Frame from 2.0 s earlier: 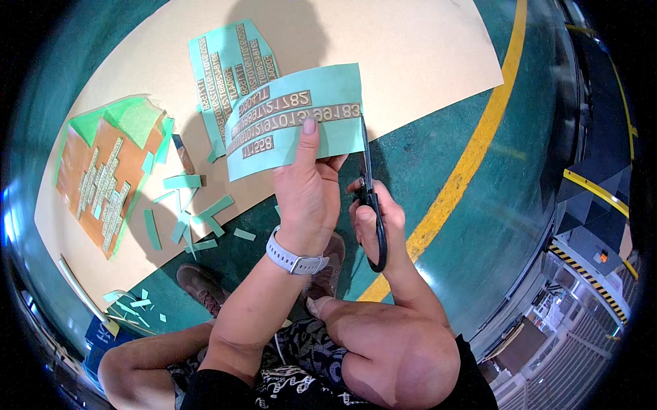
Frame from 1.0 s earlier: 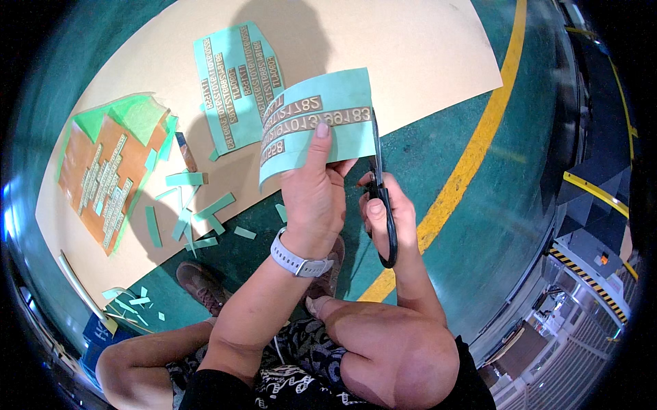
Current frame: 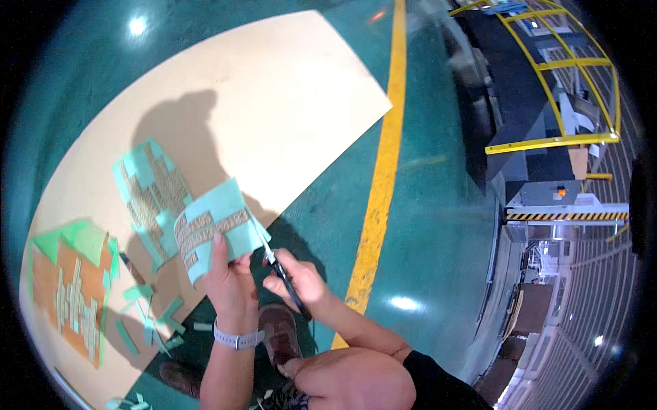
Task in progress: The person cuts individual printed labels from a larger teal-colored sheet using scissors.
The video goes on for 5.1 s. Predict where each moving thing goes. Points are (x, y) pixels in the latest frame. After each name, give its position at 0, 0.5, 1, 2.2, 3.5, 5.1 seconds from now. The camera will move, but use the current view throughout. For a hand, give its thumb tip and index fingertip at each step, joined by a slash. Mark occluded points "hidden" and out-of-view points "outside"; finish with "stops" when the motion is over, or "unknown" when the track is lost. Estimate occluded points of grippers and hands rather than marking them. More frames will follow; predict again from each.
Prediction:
teal printed label sheet: (216, 228) (223, 226) (225, 230) (225, 227) (196, 228) (196, 229)
black scissors: (275, 264) (288, 256) (293, 252) (284, 229) (264, 298) (252, 287)
thin teal offcut strip: hidden hidden hidden (290, 211) (243, 175) (243, 175)
left hand: (217, 237)/(214, 222) (232, 230)/(220, 217) (238, 231)/(232, 219) (243, 229)/(233, 218) (221, 265)/(223, 263) (223, 264)/(223, 258)
right hand: (261, 282)/(272, 264) (273, 271)/(280, 260) (281, 265)/(285, 259) (278, 233)/(279, 248) (259, 304)/(269, 311) (248, 292)/(254, 299)

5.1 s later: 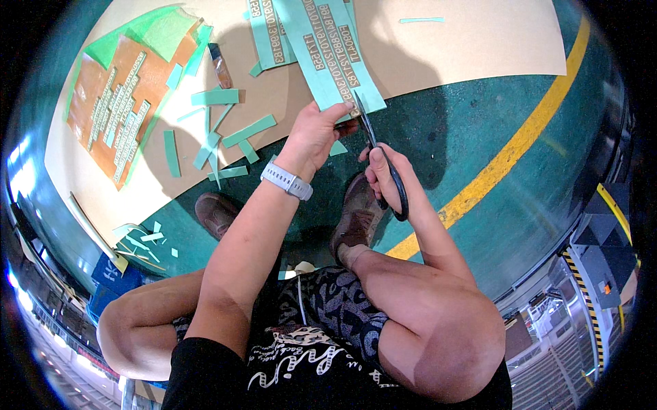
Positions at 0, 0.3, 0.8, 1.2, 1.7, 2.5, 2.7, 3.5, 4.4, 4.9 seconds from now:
teal printed label sheet: (331, 49) (330, 50) (330, 52) (330, 52) (329, 53) (334, 58) (335, 58) (310, 61) (306, 71) (306, 70)
black scissors: (374, 146) (373, 146) (372, 145) (372, 145) (373, 146) (373, 143) (373, 143) (400, 162) (357, 130) (353, 127)
square teal offcut: hidden hidden hidden hidden hidden hidden hidden (319, 119) (298, 132) (295, 135)
left hand: (349, 102)/(349, 96) (347, 103)/(347, 95) (348, 102)/(348, 97) (347, 101)/(349, 97) (350, 101)/(350, 97) (348, 99)/(349, 96) (347, 90)/(347, 87) (301, 98)/(306, 88) (284, 120)/(286, 106) (285, 120)/(286, 110)
right hand: (371, 150)/(364, 161) (370, 150)/(362, 161) (370, 150)/(363, 162) (368, 150)/(363, 163) (365, 151)/(369, 171) (365, 146)/(365, 166) (366, 148)/(365, 166) (399, 181)/(398, 172) (351, 146)/(368, 141) (357, 140)/(363, 140)

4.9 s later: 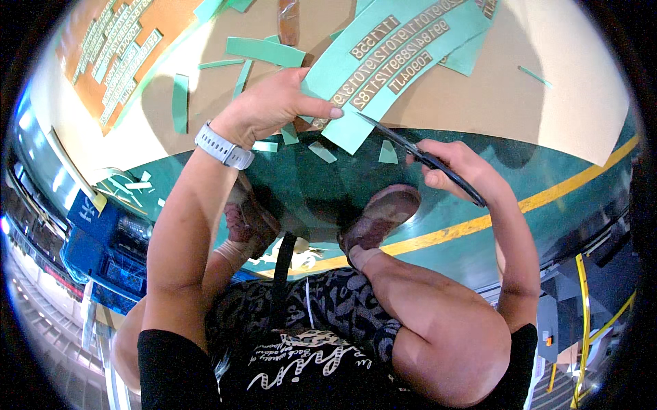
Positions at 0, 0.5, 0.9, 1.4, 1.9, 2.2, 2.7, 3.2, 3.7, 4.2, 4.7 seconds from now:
black scissors: (419, 153) (420, 148) (421, 149) (420, 149) (420, 150) (419, 149) (418, 148) (412, 148) (410, 148) stops
right hand: (426, 183)/(417, 162) (430, 181)/(418, 158) (432, 180)/(419, 158) (426, 177)/(418, 160) (419, 177)/(420, 163) (421, 177)/(419, 161) (410, 174)/(419, 162) (403, 170)/(419, 162) (399, 166)/(419, 165) stops

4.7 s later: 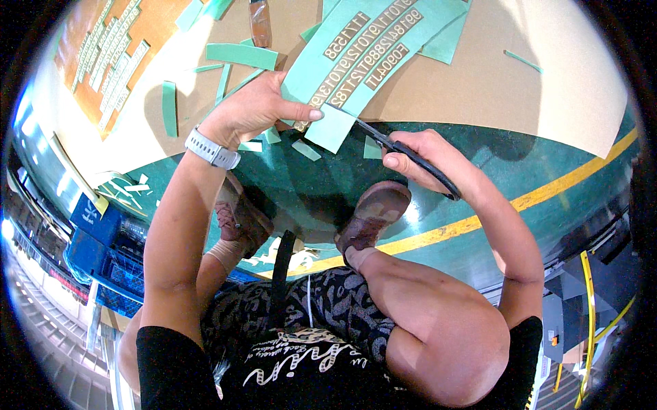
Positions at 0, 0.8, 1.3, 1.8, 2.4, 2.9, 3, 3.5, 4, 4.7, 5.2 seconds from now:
teal printed label sheet: (361, 51) (377, 56) (406, 65) (383, 45) (388, 50) (394, 56) stops
black scissors: (389, 143) (417, 133) (443, 168) (481, 180) (414, 164) (419, 156) (419, 155) (423, 155) stops
square teal offcut: (331, 129) (365, 142) (397, 163) (442, 154) (480, 161) stops
left hand: (321, 115)/(326, 96) (358, 125)/(356, 106) (391, 131)/(391, 119) (376, 105)/(378, 99) (397, 104)/(395, 96) (406, 109)/(404, 95) (408, 110)/(405, 95) (411, 111)/(410, 97) stops
right hand: (381, 163)/(399, 162) (383, 153)/(393, 130) (409, 179)/(420, 159) (448, 180)/(466, 166) (406, 172)/(397, 170) (411, 164)/(402, 157) (413, 164)/(403, 157) (417, 164)/(406, 156) (418, 165)/(406, 160) (414, 162)/(408, 171) (416, 161)/(410, 175)

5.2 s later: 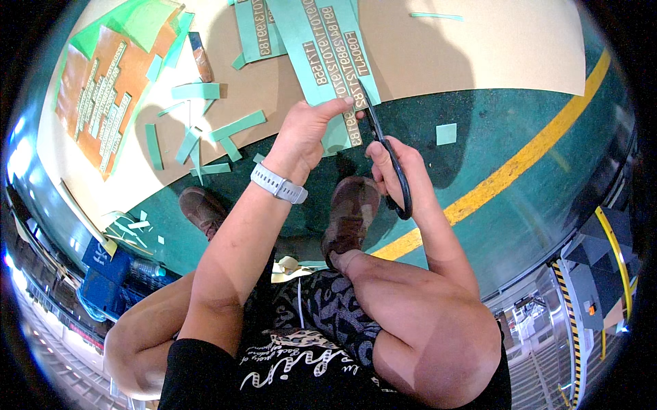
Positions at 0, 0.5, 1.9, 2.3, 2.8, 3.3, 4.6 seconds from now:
teal printed label sheet: (328, 57) (327, 58) (327, 59) (306, 68) (289, 83) stops
black scissors: (381, 138) (380, 136) (380, 142) (396, 176) (366, 150) stops
left hand: (351, 98)/(354, 93) (352, 98)/(354, 93) (347, 96)/(350, 88) (305, 109)/(314, 100) (266, 128)/(281, 113) (265, 130)/(281, 114) (267, 133)/(285, 114)
right hand: (370, 144)/(375, 163) (370, 140)/(372, 157) (362, 148)/(368, 157) (392, 194)/(389, 184) (365, 172)/(371, 160) (361, 167)/(367, 160) (357, 176)/(370, 158)

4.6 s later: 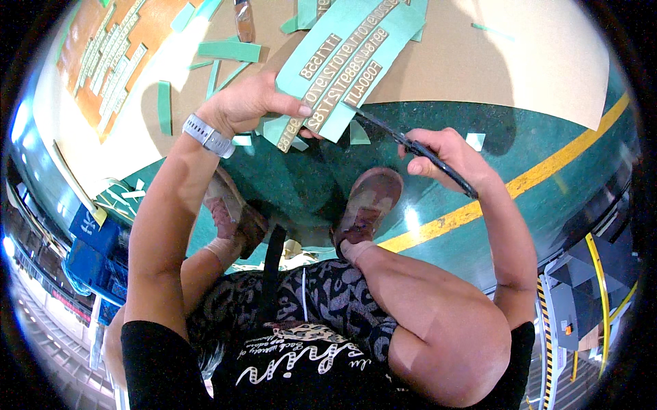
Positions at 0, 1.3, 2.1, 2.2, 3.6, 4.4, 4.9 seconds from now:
teal printed label sheet: (343, 64) (362, 79) (361, 86) (360, 87) (363, 94) stops
black scissors: (409, 143) (430, 184) (436, 191) stops
left hand: (312, 110)/(328, 93) (352, 99)/(359, 80) (351, 115)/(354, 81) (350, 116)/(353, 80) (358, 117)/(362, 91) unknown
right hand: (405, 173)/(409, 155) (431, 228)/(434, 169) (431, 232)/(441, 183) (431, 233)/(441, 183) (435, 237)/(445, 188) (435, 234)/(448, 190) (430, 227)/(448, 194)

